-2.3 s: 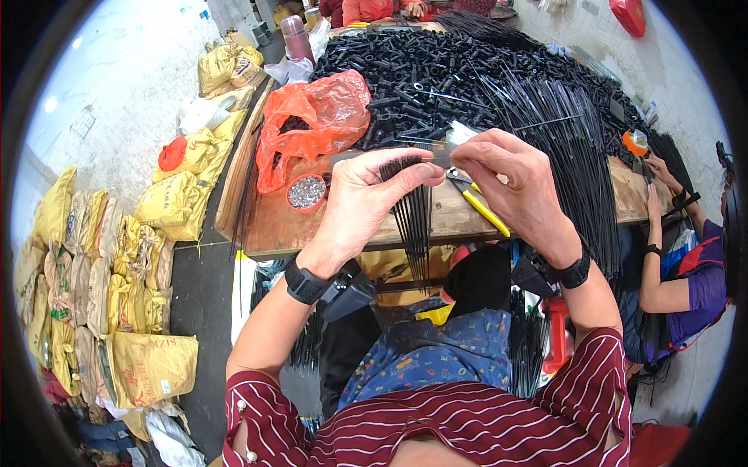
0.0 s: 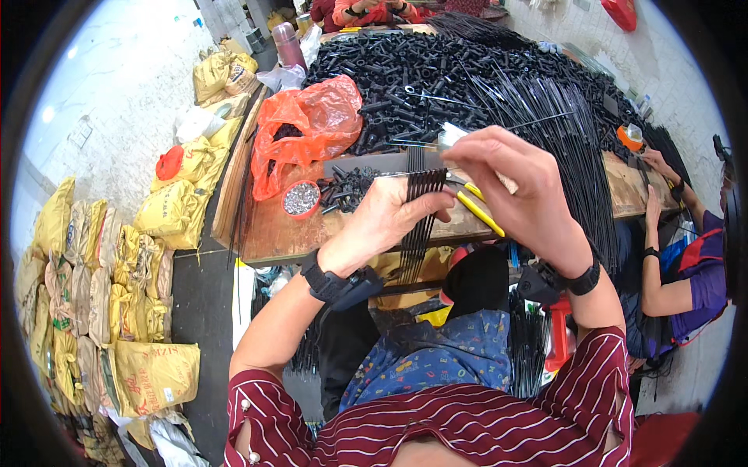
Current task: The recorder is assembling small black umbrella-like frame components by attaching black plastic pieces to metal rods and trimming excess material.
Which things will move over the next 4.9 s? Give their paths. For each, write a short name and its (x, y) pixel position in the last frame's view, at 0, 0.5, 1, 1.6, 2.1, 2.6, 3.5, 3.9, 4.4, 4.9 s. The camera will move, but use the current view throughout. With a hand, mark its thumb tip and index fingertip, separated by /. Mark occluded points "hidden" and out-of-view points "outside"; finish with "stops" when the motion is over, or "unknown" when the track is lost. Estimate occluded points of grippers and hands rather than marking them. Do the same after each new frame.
bundle of black umbrella ribs: (420, 222) (405, 229) (326, 191) (345, 229) (350, 305) (373, 343) (378, 284) (393, 280) (407, 251) (452, 196)
thin metal threading wire: (421, 174) (388, 184) (215, 64) hidden hidden hidden hidden hidden hidden hidden
black plastic runner with tie wire: hidden hidden (400, 175) (414, 322) (434, 348) hidden hidden hidden hidden hidden
left hand: (445, 200)/(450, 200) (420, 247)/(428, 249) (300, 145)/(340, 168) (278, 126)/(295, 133) (400, 287)/(390, 245) (405, 350)/(377, 365) (401, 275)/(392, 300) (411, 279)/(412, 294) (395, 271)/(390, 283) (446, 239)/(448, 242)
right hand: (471, 167)/(456, 150) (438, 178)/(414, 159) (415, 172)/(407, 160) (402, 289)/(400, 314) (427, 345)/(429, 332) (420, 307)/(424, 331) (423, 252)/(408, 242) (427, 234)/(412, 241) (480, 183)/(461, 180) (455, 134)/(443, 141)

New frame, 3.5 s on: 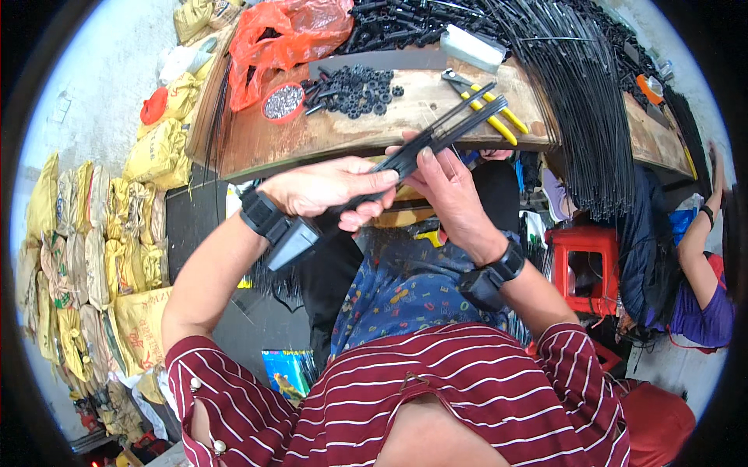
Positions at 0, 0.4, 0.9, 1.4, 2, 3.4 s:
bundle of black umbrella ribs: (368, 187) (386, 184) (403, 149) (456, 89) (389, 150) (431, 182)
left hand: (396, 177)/(385, 206) (407, 182)/(409, 202) (388, 172)/(383, 187) (449, 141)/(452, 146) (352, 80)/(356, 72) (393, 111)/(396, 114)
right hand: (422, 150)/(405, 141) (426, 132)/(409, 140) (491, 74)/(468, 71) (460, 14)/(446, 25) (372, 122)/(363, 132) (412, 115)/(397, 131)

